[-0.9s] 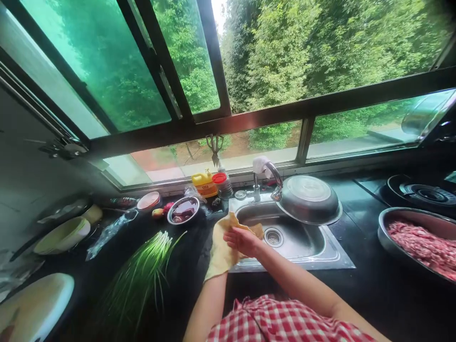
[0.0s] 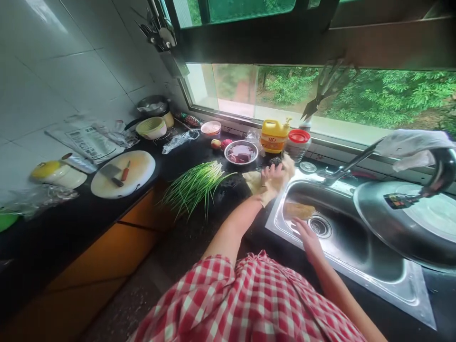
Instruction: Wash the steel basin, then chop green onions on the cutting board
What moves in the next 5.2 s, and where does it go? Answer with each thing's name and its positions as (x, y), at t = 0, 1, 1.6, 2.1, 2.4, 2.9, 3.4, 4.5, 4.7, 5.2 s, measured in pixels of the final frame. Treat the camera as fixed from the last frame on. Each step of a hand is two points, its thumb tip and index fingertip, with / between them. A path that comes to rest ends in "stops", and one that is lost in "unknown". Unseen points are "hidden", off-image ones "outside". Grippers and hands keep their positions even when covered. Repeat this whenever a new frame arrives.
small knife with reddish-brown handle: (125, 172) (125, 172) (166, 157) (193, 148) (204, 143) stops
cleaver with dark handle: (112, 173) (112, 173) (112, 173) (112, 173) (112, 173) (112, 173) (112, 173) (112, 173) (110, 176) (127, 168)
large bunch of green onions: (197, 185) (197, 185) (197, 185) (197, 185) (193, 185) (185, 186) (113, 180) (16, 216) (8, 220) (13, 204)
right hand: (294, 224)/(291, 219) (239, 216)/(241, 215) (206, 208)/(215, 210) (208, 192)/(218, 193) unknown

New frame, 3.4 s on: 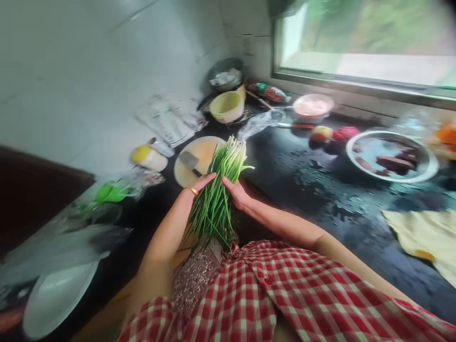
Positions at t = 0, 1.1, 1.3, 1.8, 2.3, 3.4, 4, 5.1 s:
cleaver with dark handle: (190, 161) (190, 161) (188, 163) (201, 155) (212, 152) (214, 161) (213, 160) (213, 156)
large bunch of green onions: (219, 190) (152, 208) (146, 213) (146, 210) (152, 208) (144, 203) stops
small bunch of green onions: hidden hidden hidden hidden hidden (124, 209) (142, 208) (165, 177)
left hand: (215, 174)/(221, 178) (153, 204)/(149, 195) (166, 217)/(159, 203) (157, 205)/(156, 201) (163, 196)/(161, 193) (137, 196)/(138, 198) (155, 197)/(154, 197) (187, 157)/(190, 157)
right hand: (221, 178)/(221, 173) (175, 198)/(178, 196) (190, 183)/(193, 173) (207, 163)/(211, 154) (212, 160)/(217, 163) (216, 168)/(219, 169) (215, 169)/(218, 169) (218, 161)/(219, 165)

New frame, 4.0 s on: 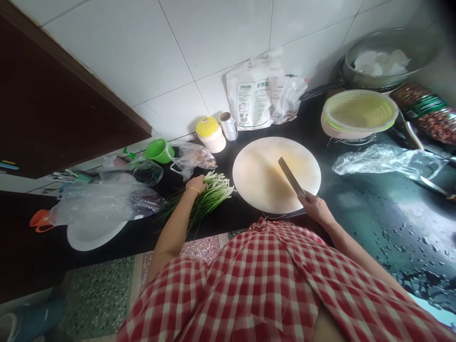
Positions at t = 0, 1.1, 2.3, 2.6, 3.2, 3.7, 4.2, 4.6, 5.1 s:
cleaver with dark handle: (292, 178) (296, 173) (289, 162) (287, 163) (286, 162) (284, 162) (286, 160) (282, 162) (290, 161)
small bunch of green onions: (191, 191) (230, 172) (248, 177) stops
left hand: (207, 185)/(205, 182) (269, 162)/(269, 161) (281, 170)/(285, 166) (282, 169)/(285, 165) (280, 170)/(282, 165) (282, 171)/(286, 170) (282, 171)/(287, 168) (282, 171)/(287, 169) (280, 166)/(284, 165)
right hand: (299, 197)/(297, 194) (309, 190)/(305, 194) (303, 178)/(299, 179) (301, 177)/(296, 178) (300, 175)/(297, 177) (299, 179)/(294, 179) (301, 176)/(296, 176) (299, 177)/(294, 176) (303, 178)/(299, 176)

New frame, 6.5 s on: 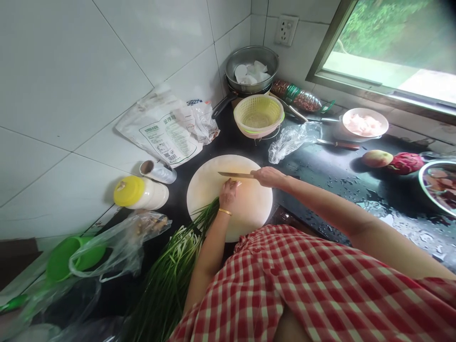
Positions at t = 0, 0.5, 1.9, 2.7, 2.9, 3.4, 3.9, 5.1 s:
cleaver with dark handle: (237, 175) (234, 178) (230, 177) (229, 175) (228, 177) (228, 177) (227, 178) (227, 181)
right hand: (259, 178)/(254, 178) (255, 189)/(250, 188) (248, 189)/(243, 185) (247, 188)/(241, 182) (247, 189)/(241, 183) (248, 189)/(242, 184) (246, 189)/(240, 184) (248, 194)/(243, 190)

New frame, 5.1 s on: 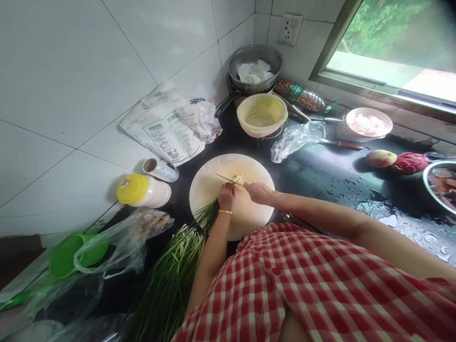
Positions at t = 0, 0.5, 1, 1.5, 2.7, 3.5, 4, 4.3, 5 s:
cleaver with dark handle: (230, 180) (228, 179) (226, 180) (226, 180) (222, 182) (225, 181) (222, 183) stops
right hand: (251, 192)/(246, 189) (247, 191)/(242, 188) (246, 192)/(239, 187) (248, 192)/(240, 187) (244, 194)/(238, 190) (245, 193)/(239, 188) (243, 194)/(237, 191) stops

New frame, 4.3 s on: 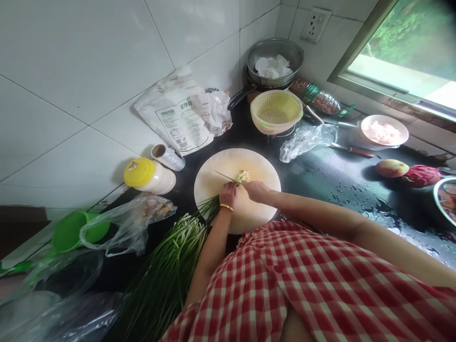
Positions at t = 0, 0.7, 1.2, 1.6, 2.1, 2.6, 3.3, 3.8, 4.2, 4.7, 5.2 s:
right hand: (249, 190)/(244, 187) (247, 190)/(241, 186) (245, 190)/(239, 185) (257, 186)/(250, 183) (258, 191)/(252, 187) (256, 191)/(250, 187) (254, 192)/(247, 187) (253, 192)/(247, 188) (258, 193)/(250, 189) (253, 193)/(246, 190) (254, 195)/(247, 191)

